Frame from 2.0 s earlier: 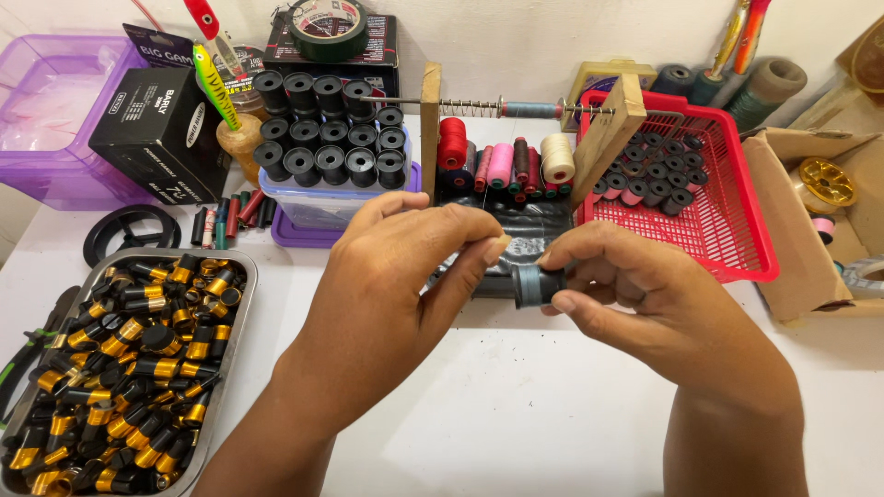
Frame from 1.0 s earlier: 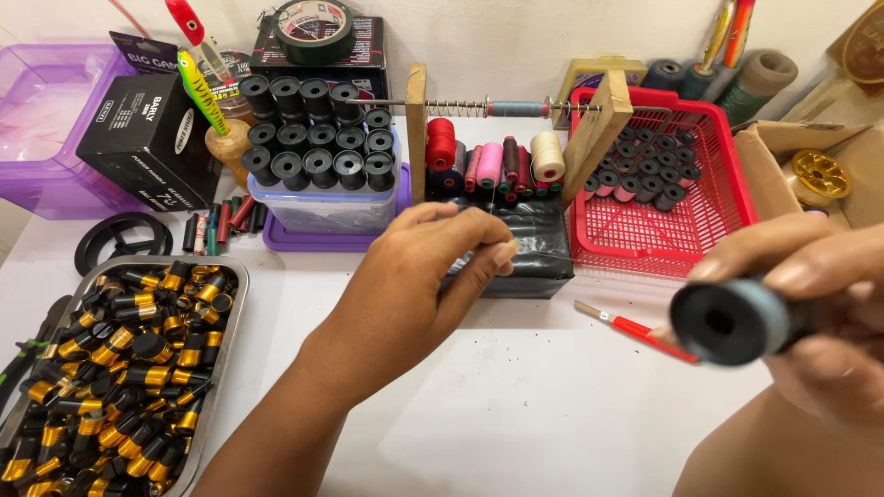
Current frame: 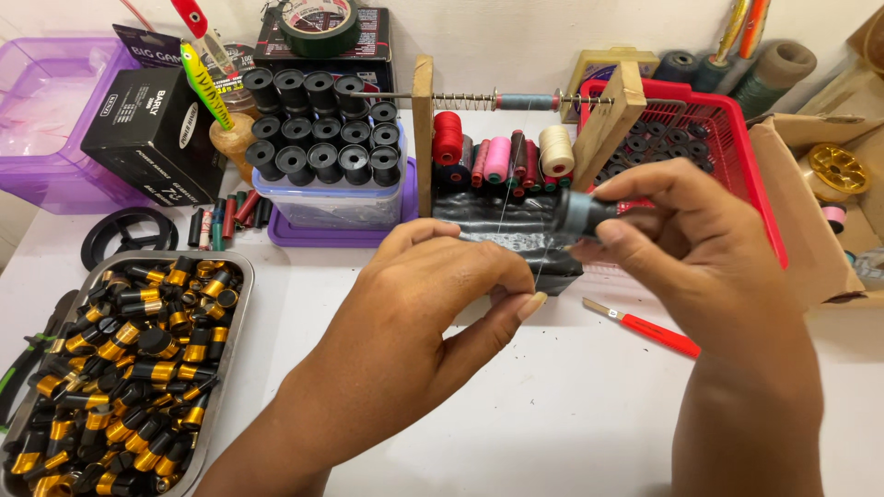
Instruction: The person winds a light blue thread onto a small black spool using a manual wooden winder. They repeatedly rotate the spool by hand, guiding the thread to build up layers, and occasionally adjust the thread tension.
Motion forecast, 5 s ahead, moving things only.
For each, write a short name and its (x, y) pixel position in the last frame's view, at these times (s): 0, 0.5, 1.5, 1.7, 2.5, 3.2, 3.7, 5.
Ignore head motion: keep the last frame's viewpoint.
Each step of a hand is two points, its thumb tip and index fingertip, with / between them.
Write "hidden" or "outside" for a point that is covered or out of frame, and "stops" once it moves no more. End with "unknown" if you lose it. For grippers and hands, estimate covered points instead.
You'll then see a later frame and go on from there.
small black spool with light blue thread: (583, 217) (533, 273) (572, 206) (572, 200) (576, 200) (579, 199) (573, 200) (551, 214)
left hand: (527, 303)/(521, 306) (485, 232)/(483, 238) (538, 263)/(542, 198) (534, 261)/(537, 175) (551, 287)/(545, 176) (548, 292)/(543, 183) (547, 290)/(540, 184) (530, 254)/(534, 184)
right hand: (607, 231)/(607, 201) (555, 296)/(541, 257) (616, 208)/(600, 190) (618, 193)/(593, 182) (579, 221)/(588, 183) (567, 229)/(582, 177) (559, 238)/(577, 174) (555, 249)/(582, 197)

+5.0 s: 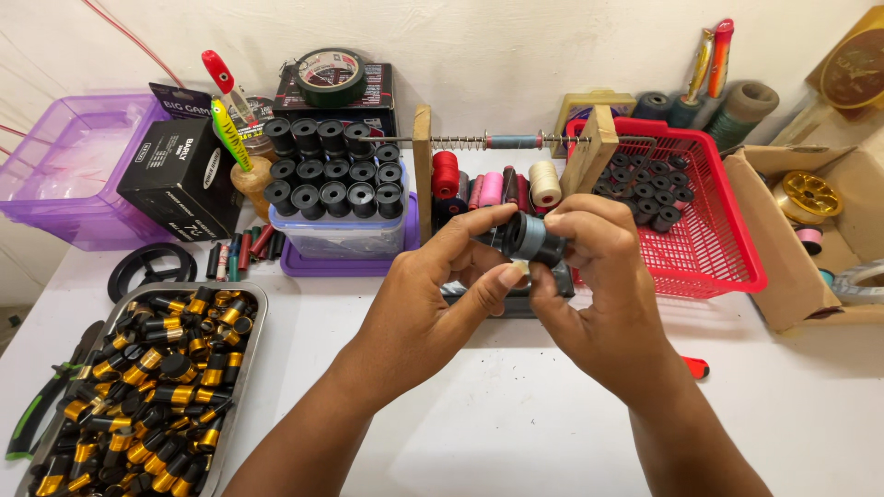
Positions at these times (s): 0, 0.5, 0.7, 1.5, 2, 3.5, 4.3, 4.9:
small black spool with light blue thread: (533, 239) (523, 246) (529, 250) (524, 253) (528, 255) (523, 262) (520, 255) (531, 244)
left hand: (515, 273)/(517, 213) (503, 267)/(514, 218) (504, 273)/(520, 215) (506, 280)/(520, 215) (503, 282)/(521, 219) (507, 299)/(512, 210) (505, 279)/(501, 250) (522, 302)/(522, 264)
right hand: (540, 270)/(558, 223) (526, 279)/(545, 225) (532, 282)/(550, 227) (533, 278)/(532, 243) (532, 284)/(549, 227) (530, 287)/(539, 242) (516, 291)/(523, 214) (508, 275)/(532, 251)

